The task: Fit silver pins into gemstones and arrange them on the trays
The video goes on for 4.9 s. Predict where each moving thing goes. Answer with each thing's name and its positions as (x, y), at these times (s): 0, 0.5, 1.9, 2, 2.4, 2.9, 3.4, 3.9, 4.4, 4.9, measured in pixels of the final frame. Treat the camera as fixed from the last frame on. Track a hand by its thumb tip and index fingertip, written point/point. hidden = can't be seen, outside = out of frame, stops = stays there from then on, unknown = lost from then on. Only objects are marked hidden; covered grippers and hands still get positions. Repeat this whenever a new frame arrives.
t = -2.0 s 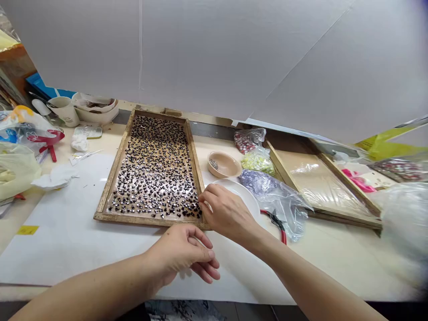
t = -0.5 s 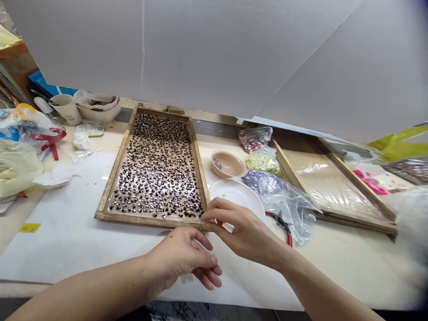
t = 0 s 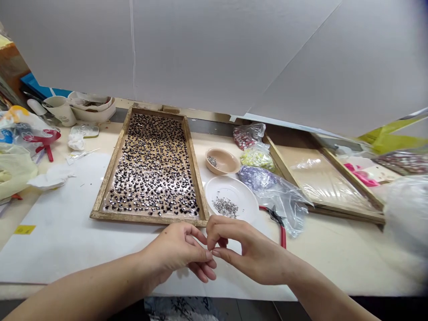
left hand: (220, 254)/(207, 241) (205, 269)/(208, 248) (204, 269)/(210, 253) (207, 262)/(211, 251) (212, 250)/(219, 248) (198, 254)/(216, 241) (214, 260)/(212, 240) (206, 246)/(211, 246) (210, 245)/(211, 245) (216, 255)/(221, 252)
right hand: (213, 247)/(212, 256) (190, 208)/(191, 215) (193, 206)/(187, 214) (197, 208)/(189, 215) (204, 239)/(199, 244) (207, 239)/(197, 241) (205, 214)/(201, 218) (193, 208)/(191, 212) (192, 207)/(191, 212) (208, 235)/(200, 240)

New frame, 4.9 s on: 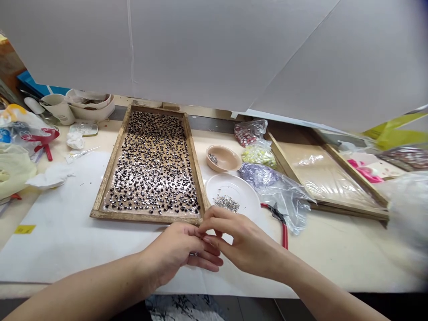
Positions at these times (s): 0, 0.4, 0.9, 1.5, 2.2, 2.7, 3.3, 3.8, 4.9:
bunch of silver pins: (193, 254) (194, 252) hidden hidden (195, 250) (194, 247) (193, 245) (193, 237) (194, 254)
left hand: (218, 254)/(222, 251) (216, 251)/(223, 250) (213, 257)/(212, 238) (202, 259)/(211, 240) (202, 232)/(213, 236) (193, 213)/(207, 230) (195, 213)/(209, 232) (190, 204)/(210, 222) (212, 252)/(213, 242)
right hand: (209, 234)/(201, 239) (211, 233)/(202, 235) (210, 218)/(207, 222) (199, 206)/(195, 210) (213, 215)/(206, 220) (199, 235)/(189, 239) (226, 205)/(237, 222) (217, 224)/(208, 226) (200, 203)/(194, 205)

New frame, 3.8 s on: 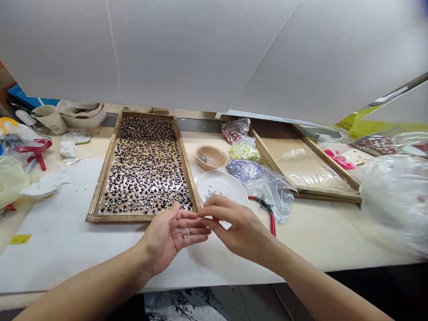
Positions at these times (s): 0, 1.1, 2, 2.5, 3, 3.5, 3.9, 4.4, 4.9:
clear empty plastic bag: (272, 189) (272, 189) (272, 189) (272, 189) (269, 184) (297, 185) (367, 199) (334, 218) (316, 173)
bunch of silver pins: (185, 232) (187, 248) hidden hidden hidden hidden hidden hidden hidden
left hand: (180, 202)/(200, 217) (203, 244)/(204, 235) (206, 249)/(203, 234) (204, 242)/(202, 225) (179, 201)/(186, 200) (174, 206)/(180, 207) (231, 249)/(216, 242) (243, 251)/(230, 245) (238, 254)/(223, 247)
right hand: (206, 217)/(198, 220) (192, 200)/(186, 203) (186, 198)/(181, 203) (235, 196)/(229, 196) (280, 196)/(288, 201) (328, 186)/(324, 180) (421, 209)/(423, 203) (390, 230)/(393, 221) (359, 178)/(360, 178)

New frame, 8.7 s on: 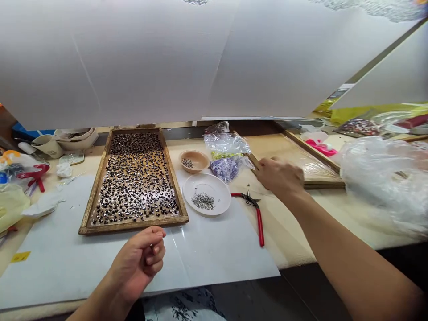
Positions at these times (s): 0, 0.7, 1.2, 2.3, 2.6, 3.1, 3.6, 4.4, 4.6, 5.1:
left hand: (164, 235)/(159, 236) (172, 237)/(167, 238) (174, 241)/(167, 245) (154, 227)/(155, 228) (151, 227)/(154, 227) (151, 228)/(155, 229) stops
right hand: (264, 169)/(256, 169) (176, 249)/(162, 243) (178, 238)/(173, 241) (170, 166)/(167, 168) (164, 164)/(161, 165) (165, 166)/(160, 167) (165, 167)/(160, 168) (168, 164)/(157, 164) (167, 166)/(158, 166) (167, 166)/(161, 170)

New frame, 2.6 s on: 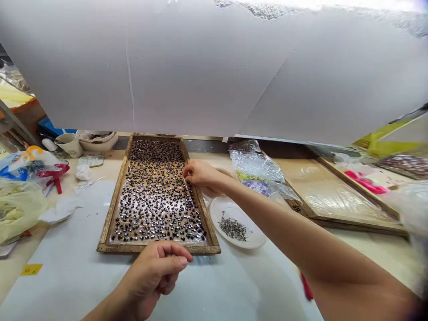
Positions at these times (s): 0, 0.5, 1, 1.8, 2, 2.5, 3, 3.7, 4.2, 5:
bunch of silver pins: hidden hidden hidden hidden hidden hidden hidden (179, 264) (196, 280) (212, 293)
left hand: (189, 262)/(188, 260) (189, 264)/(191, 264) (191, 265)/(191, 264) (192, 266)/(194, 267) (191, 267)/(194, 266) (191, 268)/(194, 266) (186, 263)/(192, 262) (171, 235)/(184, 238) (196, 254)/(207, 261) (217, 268)/(220, 267)
right hand: (189, 178)/(185, 179) (189, 180)/(183, 180) (188, 181)/(182, 181) (194, 179)/(181, 177) (193, 181)/(181, 179) (193, 181)/(185, 184) (193, 179)/(184, 180) (196, 276)/(184, 281) (208, 295)/(198, 307) (234, 305)/(226, 318)

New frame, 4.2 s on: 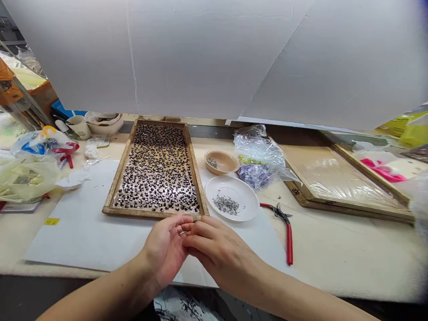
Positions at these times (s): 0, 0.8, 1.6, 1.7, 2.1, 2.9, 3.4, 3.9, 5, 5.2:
bunch of silver pins: (182, 233) (194, 242) (191, 246) (191, 246) (189, 248) (188, 251) (185, 239) (185, 239) (187, 249) (186, 249)
left hand: (184, 215)/(193, 219) (201, 225)/(204, 225) (201, 243)/(204, 234) (198, 246)/(204, 235) (196, 245)/(202, 236) (200, 236)/(202, 238) (185, 217)/(203, 227) (186, 215)/(203, 224) (199, 237)/(204, 236) (199, 235)/(202, 236)
right hand: (190, 243)/(181, 250) (210, 250)/(202, 257) (212, 207)/(208, 209) (207, 203)/(203, 205) (200, 202)/(195, 205) (198, 202)/(194, 206) (203, 225)/(195, 227) (200, 228)/(189, 230) (204, 204)/(202, 208) (202, 205)/(199, 209)

